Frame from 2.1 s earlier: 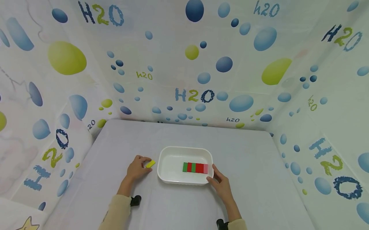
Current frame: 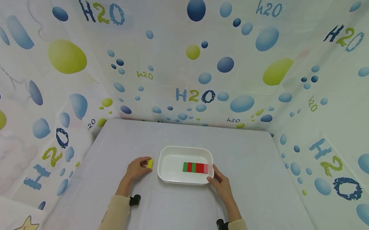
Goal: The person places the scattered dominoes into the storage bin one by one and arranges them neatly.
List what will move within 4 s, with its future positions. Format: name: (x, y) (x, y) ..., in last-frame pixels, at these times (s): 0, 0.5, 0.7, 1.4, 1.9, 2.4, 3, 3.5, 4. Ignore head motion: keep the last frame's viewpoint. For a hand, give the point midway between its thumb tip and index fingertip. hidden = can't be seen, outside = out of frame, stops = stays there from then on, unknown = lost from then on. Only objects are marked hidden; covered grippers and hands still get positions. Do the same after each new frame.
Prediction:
yellow domino: (150, 164) (150, 163) (149, 163) (149, 156) (156, 151) (171, 153) (178, 159) (182, 162) (181, 164)
left hand: (147, 165) (146, 164) (146, 163) (145, 157) (153, 151) (167, 154) (174, 160) (177, 163) (175, 164)

